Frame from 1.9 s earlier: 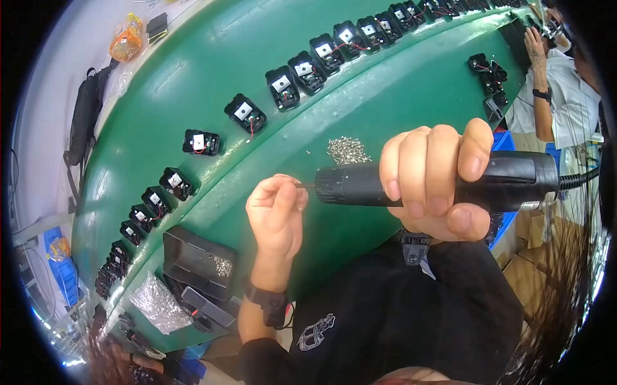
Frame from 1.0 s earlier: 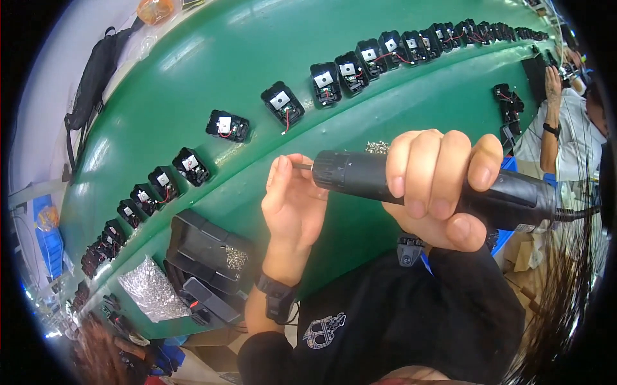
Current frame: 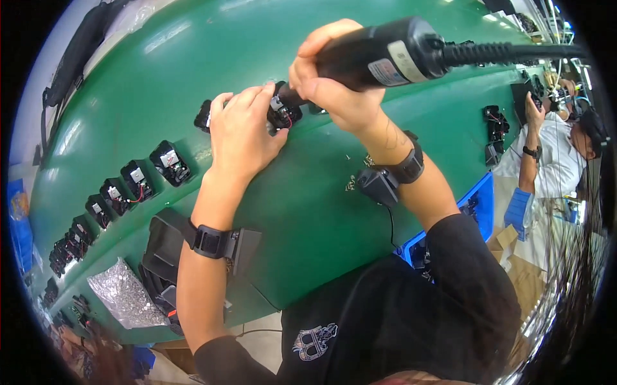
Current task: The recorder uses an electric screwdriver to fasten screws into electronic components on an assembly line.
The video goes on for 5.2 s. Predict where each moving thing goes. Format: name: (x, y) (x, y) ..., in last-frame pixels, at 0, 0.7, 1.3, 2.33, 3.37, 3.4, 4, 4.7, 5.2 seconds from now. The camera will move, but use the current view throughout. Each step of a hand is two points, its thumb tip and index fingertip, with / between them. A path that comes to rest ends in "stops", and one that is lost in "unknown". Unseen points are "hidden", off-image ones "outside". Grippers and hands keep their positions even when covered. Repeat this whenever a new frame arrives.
black electric screwdriver: (359, 63) (406, 85) (524, 209) (474, 90) (396, 92) (393, 92) (471, 151) (520, 188) (516, 171)
black plastic housing with wires: (331, 86) (331, 86) (331, 86) (331, 86) (333, 88) (333, 90) (346, 96) stops
left hand: (278, 127)/(272, 86) (271, 127)/(264, 80) (355, 148)/(354, 143) (345, 124)/(342, 89) (329, 99)/(334, 68) (330, 99)/(333, 70) (369, 187)/(371, 168) (358, 148)/(355, 140) (353, 136)/(362, 143)
right hand: (302, 76)/(305, 50) (338, 99)/(358, 57) (509, 235)/(537, 210) (429, 87)/(450, 57) (351, 94)/(361, 84) (347, 96)/(357, 86) (440, 164)/(457, 137) (508, 196)/(519, 171) (514, 180)/(518, 153)

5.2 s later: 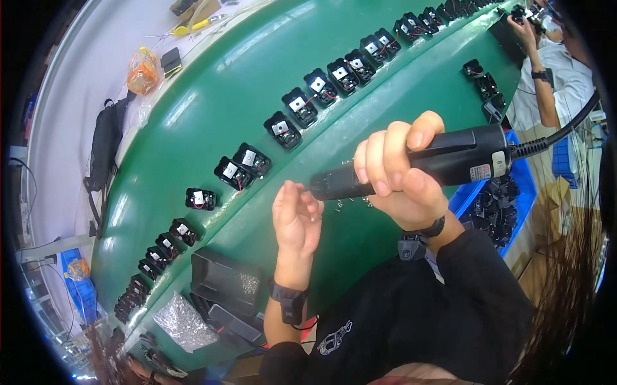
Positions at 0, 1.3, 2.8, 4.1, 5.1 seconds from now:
black electric screwdriver: (415, 166) (314, 95) (463, 181) (458, 162) (336, 80)
left hand: (284, 185)/(296, 188) (287, 151)/(265, 119) (326, 171)/(328, 174) (325, 173)/(331, 175) (296, 135)/(276, 102)
right hand: (412, 181)/(416, 140) (278, 106)/(286, 84) (451, 204)/(472, 169) (450, 193)/(471, 152) (302, 88)/(307, 67)

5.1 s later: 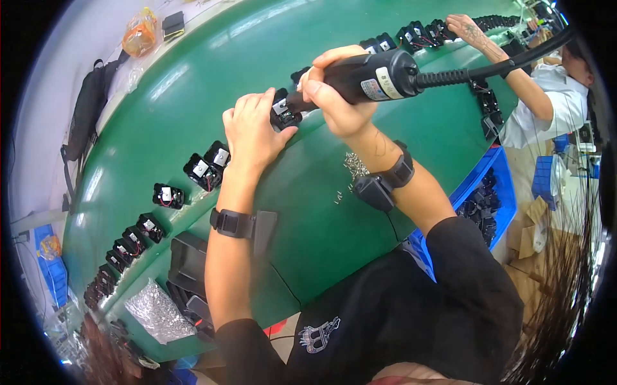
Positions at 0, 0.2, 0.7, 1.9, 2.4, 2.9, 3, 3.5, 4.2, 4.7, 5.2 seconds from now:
black electric screwdriver: (352, 82) (345, 77) (321, 94) (497, 182) (489, 179) (462, 159) (455, 142) (364, 67) (339, 86) (464, 126) (495, 145)
left hand: (289, 130)/(272, 91) (287, 130)/(271, 92) (285, 127)/(272, 97) (334, 182)/(330, 174) (318, 168)/(333, 170) (309, 148)/(328, 162) (319, 142)/(332, 157) (300, 117)/(286, 76) (298, 111)/(285, 77) (334, 182)/(333, 161) (352, 174)/(350, 168)
right hand: (310, 84)/(321, 60) (303, 80)/(313, 60) (279, 109)/(287, 97) (493, 219)/(489, 164) (503, 225)/(505, 176) (475, 203)/(478, 152) (451, 169)/(456, 125) (332, 68)/(339, 50) (305, 96)/(311, 85) (448, 133)/(458, 103) (492, 169)/(497, 139)

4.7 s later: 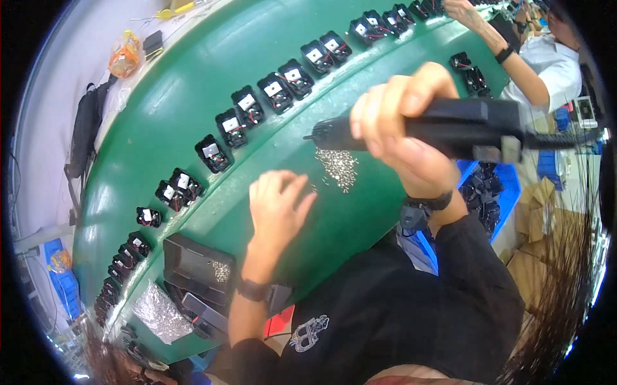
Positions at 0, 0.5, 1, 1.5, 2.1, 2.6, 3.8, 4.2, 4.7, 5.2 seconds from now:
black electric screwdriver: (422, 128) (478, 155) (445, 159) (416, 120) (318, 43) (301, 68) (465, 141) (465, 131) (460, 118) (406, 60)
left hand: (308, 191)/(302, 170) (327, 181)/(323, 176) (286, 166)/(297, 168) (306, 150)/(305, 148) (286, 110)/(269, 77) (282, 109)/(269, 83) (330, 163)/(328, 157) (319, 146)/(320, 143) (313, 141)/(320, 140) (313, 112)/(295, 103)
right hand: (394, 143)/(409, 93) (468, 195)/(484, 144) (438, 203)/(458, 150) (389, 146)/(404, 95) (283, 56)/(287, 36) (265, 82)/(269, 70) (457, 170)/(467, 130) (457, 160)/(467, 120) (470, 147)/(475, 107) (375, 68)/(388, 36)

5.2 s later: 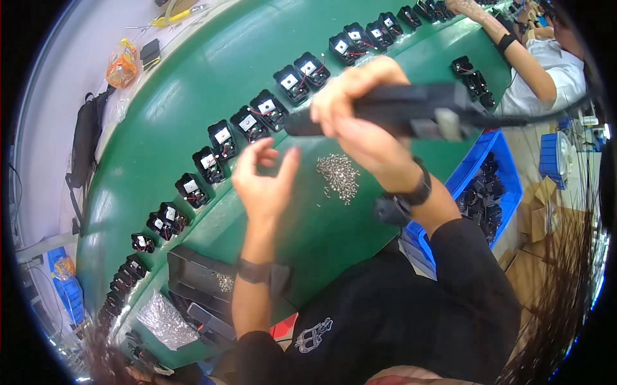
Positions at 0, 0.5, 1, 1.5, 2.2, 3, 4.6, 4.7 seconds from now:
black electric screwdriver: (381, 112) (316, 76) (314, 80) (332, 82) (326, 77) (304, 74) (400, 93) (401, 88)
left hand: (292, 150)/(274, 139) (279, 129)/(253, 96) (277, 130)/(255, 99) (265, 119)/(259, 107) (262, 115)/(258, 109) (273, 125)/(249, 96) (345, 143)/(316, 105) (367, 156)/(350, 123)
right hand: (343, 124)/(360, 81) (279, 88)/(286, 64) (278, 92)/(282, 68) (296, 89)/(307, 57) (289, 86)/(297, 56) (271, 87)/(275, 62) (384, 89)/(387, 67) (387, 80)/(390, 64)

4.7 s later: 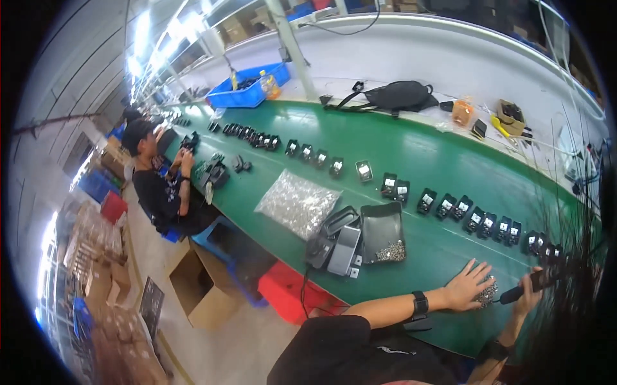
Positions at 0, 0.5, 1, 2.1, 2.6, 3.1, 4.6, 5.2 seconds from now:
black electric screwdriver: (528, 285) (528, 287) (536, 298) (536, 279) (532, 279) (526, 261) (534, 292) (529, 264)
left hand: (477, 304)/(494, 276) (481, 293)/(483, 286) (485, 292)/(484, 288) (497, 300)/(489, 300) (497, 290)/(495, 291) (498, 272)/(498, 277) (489, 299)/(489, 299) (485, 297)/(484, 294)
right hand: (528, 273)/(536, 267) (525, 280)/(534, 270) (545, 287)/(551, 279) (541, 262)/(546, 254) (533, 268)/(548, 257) (536, 249)/(545, 240) (539, 276)/(549, 263) (535, 253)/(541, 244)

